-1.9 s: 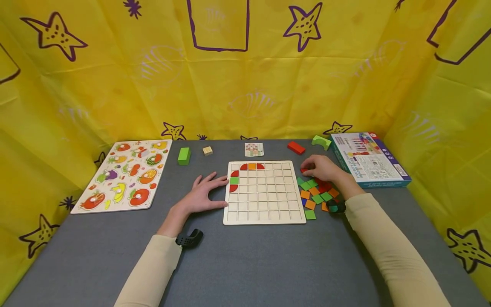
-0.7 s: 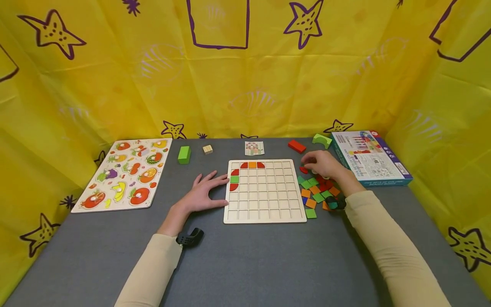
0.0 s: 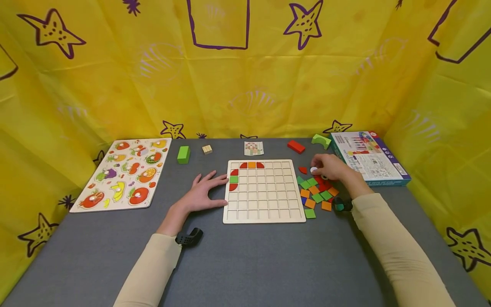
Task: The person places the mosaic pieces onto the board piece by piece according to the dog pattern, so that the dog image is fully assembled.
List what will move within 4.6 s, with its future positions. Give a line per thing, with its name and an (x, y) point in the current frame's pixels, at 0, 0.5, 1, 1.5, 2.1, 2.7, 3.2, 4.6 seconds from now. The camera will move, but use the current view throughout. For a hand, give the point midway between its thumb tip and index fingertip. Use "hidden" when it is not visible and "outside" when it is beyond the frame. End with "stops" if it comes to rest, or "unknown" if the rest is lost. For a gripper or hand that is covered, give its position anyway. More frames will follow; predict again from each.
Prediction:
white eye tile: (314, 170) (292, 163) (267, 166) (247, 172) stops
right hand: (311, 170) (289, 164) (265, 166) (243, 171) (239, 172) (241, 169) (273, 163) (321, 176)

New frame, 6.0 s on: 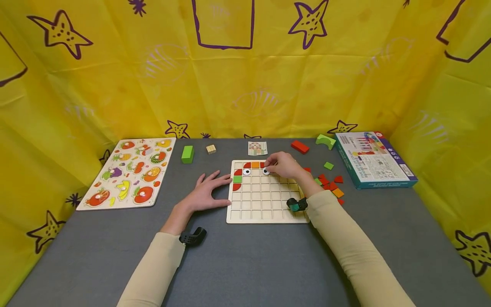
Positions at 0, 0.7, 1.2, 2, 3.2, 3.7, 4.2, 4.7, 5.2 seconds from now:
red triangle tile: (321, 177) (321, 177) (321, 177) (321, 177) (322, 177) (317, 176) (291, 170) (274, 169) (257, 170)
right hand: (263, 169) (262, 173) (277, 165) (322, 160) (321, 175) (315, 172) (289, 167) (271, 168) (255, 168)

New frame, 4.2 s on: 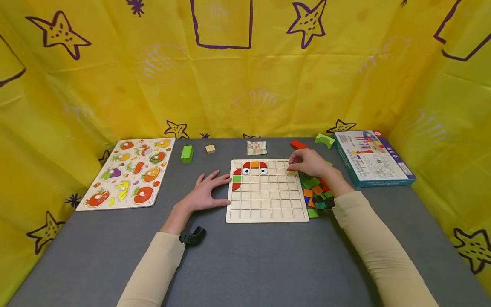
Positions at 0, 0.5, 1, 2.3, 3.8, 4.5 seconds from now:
red triangle tile: (290, 169) (273, 169) (256, 170) stops
red quarter-circle tile: (306, 170) (306, 170) (306, 170) (306, 170) (304, 168) (289, 166)
right hand: (288, 167) (271, 167) (254, 168) (252, 169) (302, 170) (284, 165)

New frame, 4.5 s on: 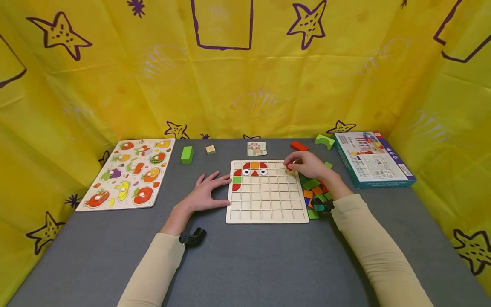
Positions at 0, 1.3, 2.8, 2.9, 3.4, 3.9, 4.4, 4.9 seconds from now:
red quarter-circle tile: (289, 166) (264, 179) stops
red quarter-circle tile: (323, 181) (323, 181) (323, 181) (323, 181) (323, 181) (322, 180) (319, 178) (311, 177)
right hand: (284, 166) (259, 178) (308, 174) (312, 175) (320, 183) (319, 182) (317, 176) (313, 177)

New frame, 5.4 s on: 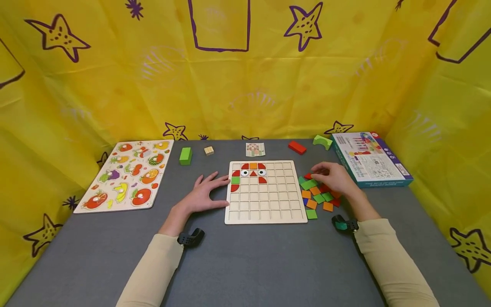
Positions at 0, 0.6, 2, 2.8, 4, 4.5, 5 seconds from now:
red quarter-circle tile: (308, 177) (308, 175) (262, 187) stops
red quarter-circle tile: (323, 189) (323, 189) (323, 189) (323, 189) (323, 189) (322, 187) (310, 180)
right hand: (310, 174) (305, 176) (259, 186) (263, 184) (319, 187) (321, 189) (308, 179)

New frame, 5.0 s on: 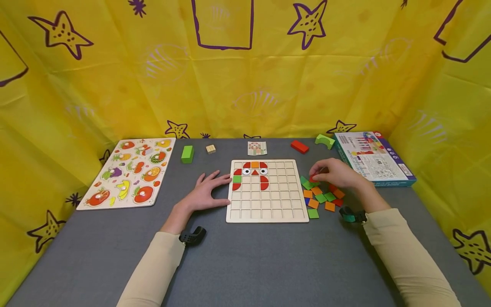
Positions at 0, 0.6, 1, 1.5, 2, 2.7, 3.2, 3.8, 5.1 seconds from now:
red quarter-circle tile: (312, 180) (278, 176) (261, 177) (247, 180) stops
right hand: (310, 178) (275, 174) (257, 176) (242, 177) (242, 179) (245, 176) (273, 173) (310, 175) (327, 187)

